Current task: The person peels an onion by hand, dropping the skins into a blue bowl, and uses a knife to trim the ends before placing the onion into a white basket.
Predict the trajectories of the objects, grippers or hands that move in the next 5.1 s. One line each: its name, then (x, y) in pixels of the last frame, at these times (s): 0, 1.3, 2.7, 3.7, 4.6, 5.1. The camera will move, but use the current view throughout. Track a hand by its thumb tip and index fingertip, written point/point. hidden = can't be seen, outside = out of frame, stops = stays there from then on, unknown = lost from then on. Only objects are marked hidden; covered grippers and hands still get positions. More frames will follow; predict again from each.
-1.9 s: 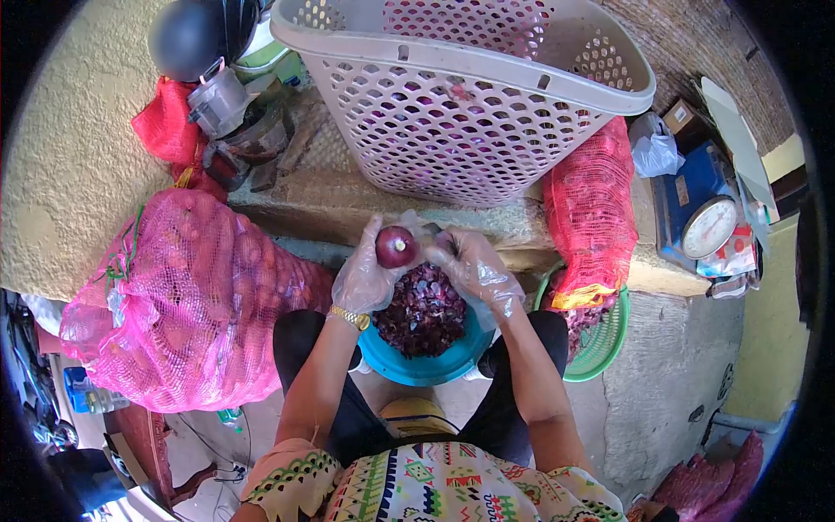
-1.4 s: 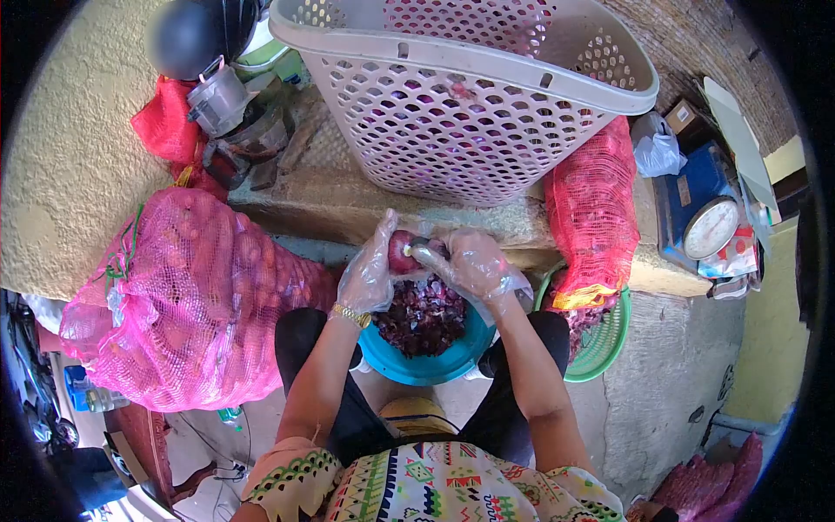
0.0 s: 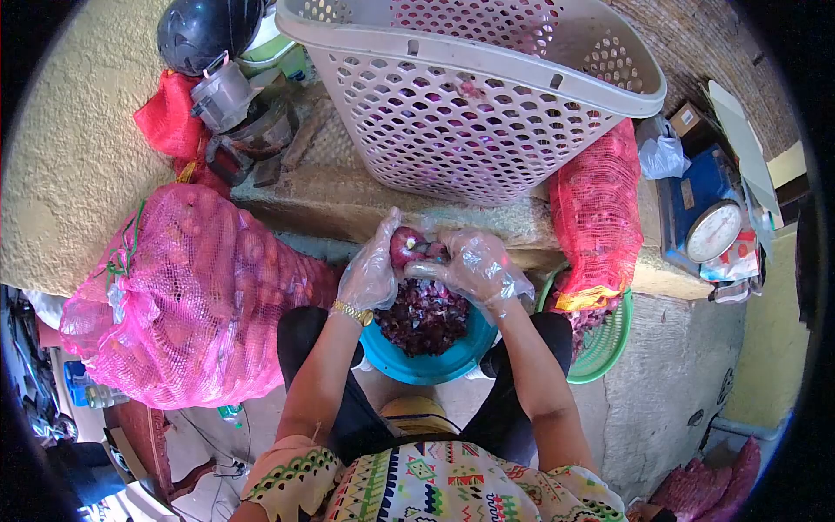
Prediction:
red onion: (407, 247) (406, 247) (404, 246) (412, 230) (412, 239) (405, 236)
small knife with teal handle: (425, 249) (426, 249) (431, 266) (436, 266) (442, 240) (431, 242)
left hand: (404, 229)/(414, 222) (392, 211)/(419, 224) (383, 209)/(416, 226) (390, 211)/(414, 210) (389, 206)/(422, 212) (375, 206)/(407, 202)
right hand: (408, 277)/(438, 254) (409, 275)/(438, 260) (414, 280)/(443, 270) (416, 277)/(438, 267) (423, 261)/(451, 245) (410, 261)/(442, 247)

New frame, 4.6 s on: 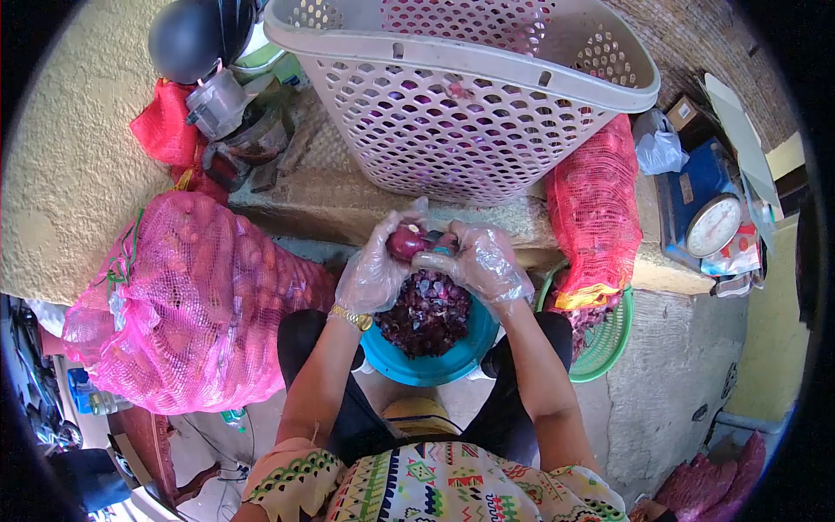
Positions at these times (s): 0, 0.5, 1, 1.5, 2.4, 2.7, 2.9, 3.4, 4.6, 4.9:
small knife with teal handle: (437, 241) (426, 244) (422, 244) (423, 245) (421, 244) (423, 244) (424, 246) (420, 244) (421, 244) (431, 236)
left hand: (383, 210)/(417, 214) (369, 210)/(401, 204) (365, 208)/(397, 200) (366, 209)/(397, 203) (360, 207)/(394, 203) stops
right hand: (418, 264)/(447, 246) (406, 264)/(438, 248) (403, 261)/(436, 254) (403, 253)/(429, 269) (402, 255)/(436, 258) (402, 251)/(429, 267) (403, 249)/(426, 271) (402, 259)/(437, 255) (404, 259)/(437, 252) (413, 249)/(439, 248)

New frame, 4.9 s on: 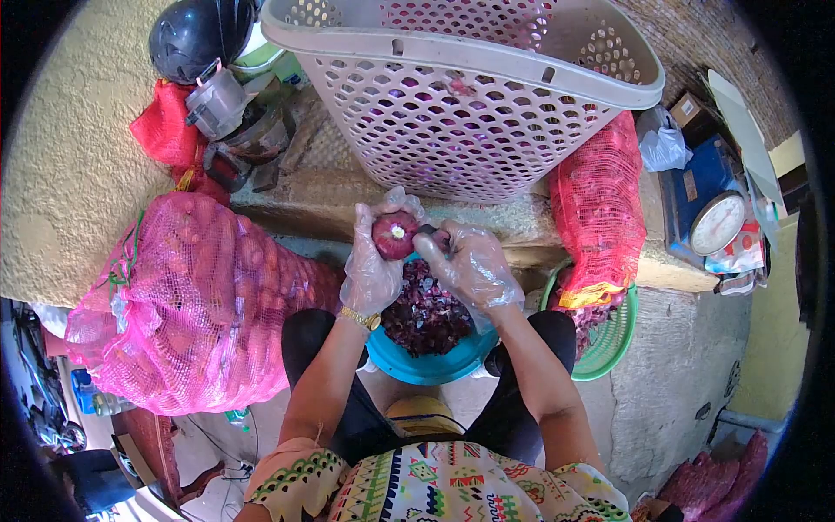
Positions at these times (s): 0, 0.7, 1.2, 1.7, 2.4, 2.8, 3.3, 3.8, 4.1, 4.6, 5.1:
red onion: (395, 235) (384, 234) (384, 234) (384, 234) (385, 233) (385, 232) (385, 233) (384, 230) (372, 224) (368, 229) (387, 233)
small knife with teal handle: (433, 235) (407, 245) (405, 243) (405, 242) (416, 234) (404, 239) (406, 240) (431, 222) (412, 240) stops
left hand: (357, 207)/(397, 200) (343, 207)/(383, 194) (343, 207)/(385, 196) (343, 207)/(382, 201) (342, 206)/(380, 200) (344, 206)/(383, 198) (345, 206)/(380, 203) (342, 206)/(375, 198) (337, 204)/(366, 195) (344, 207)/(369, 197) (360, 207)/(391, 197)
right hand: (415, 248)/(442, 247) (416, 260)/(408, 219) (414, 260)/(405, 226) (416, 260)/(405, 226) (427, 242)/(417, 220) (414, 258)/(405, 225) (413, 256)/(403, 226) (438, 226)/(421, 234) (435, 244)/(422, 241) (425, 292)/(425, 286) (412, 257)/(408, 225)

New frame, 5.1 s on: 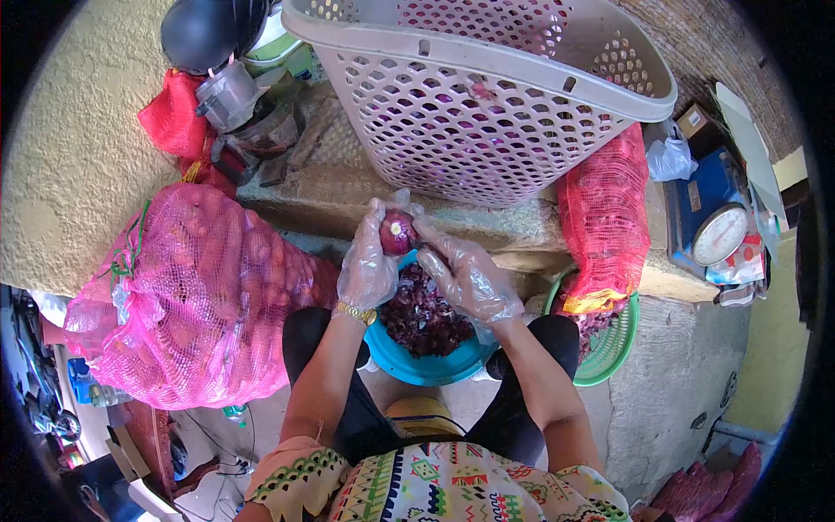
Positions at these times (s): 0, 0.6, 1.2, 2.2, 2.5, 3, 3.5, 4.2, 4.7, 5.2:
small knife with teal handle: (421, 244) (417, 251) (422, 247) (418, 240) (415, 239) (429, 229) (420, 240) stops
right hand: (424, 257)/(419, 225) (432, 266)/(424, 247) (426, 262)/(420, 223) (420, 255)/(418, 216) (418, 254)/(415, 224) (433, 232)/(423, 216) (419, 253)/(417, 213) stops

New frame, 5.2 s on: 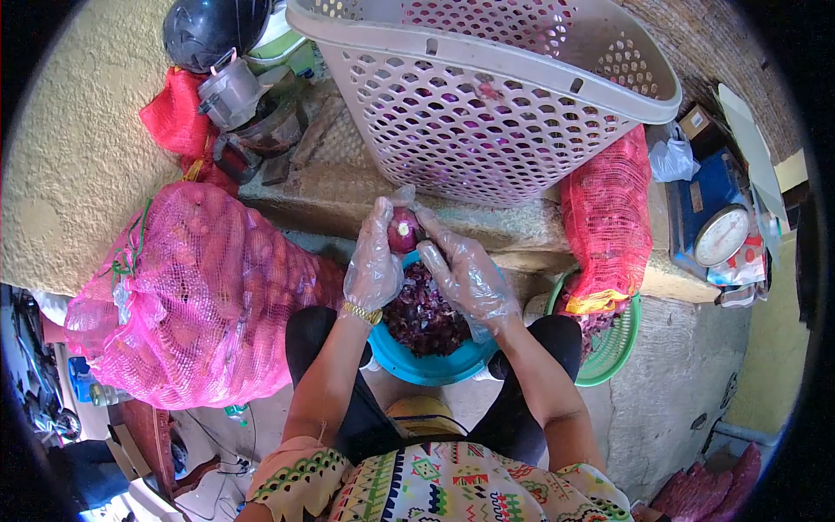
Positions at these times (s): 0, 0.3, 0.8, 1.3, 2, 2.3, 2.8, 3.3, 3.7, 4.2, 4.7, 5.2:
small knife with teal handle: (421, 236) (421, 237) hidden hidden hidden hidden hidden hidden hidden hidden (422, 234) (440, 244)
right hand: (424, 250)/(422, 213) (422, 252)/(421, 214) (427, 244)/(423, 211) (424, 248)/(422, 215) (424, 246)/(421, 218) (423, 249)/(419, 219) (422, 251)/(421, 217) (421, 247)/(420, 216) (424, 245)/(421, 217) (421, 249)/(421, 217) (433, 241)/(427, 219) (418, 267)/(443, 240)

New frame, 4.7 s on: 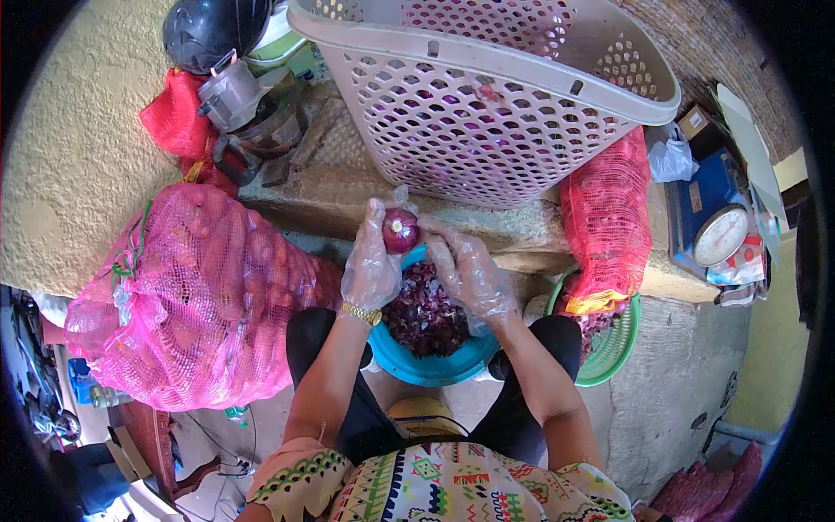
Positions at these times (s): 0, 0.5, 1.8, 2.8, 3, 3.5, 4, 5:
red onion: (401, 231) (409, 237) (416, 243) (404, 233) (403, 237) (416, 244) (399, 239) (389, 232)
small knife with teal handle: (423, 235) (440, 245) (440, 255) (434, 273) (441, 271) (440, 253) (436, 246) (426, 233)
left hand: (376, 207)/(405, 203) (387, 205)/(418, 214) (395, 208)/(423, 222) (380, 205)/(407, 208) (382, 204)/(412, 212) (395, 208)/(427, 222) (372, 204)/(407, 215) (372, 210)/(391, 197)
right hand: (434, 242)/(428, 221) (419, 268)/(444, 241) (414, 269)/(440, 255) (415, 310)/(448, 288) (417, 302)/(448, 274) (416, 271)/(443, 254) (406, 318)/(441, 301) (431, 250)/(431, 214)

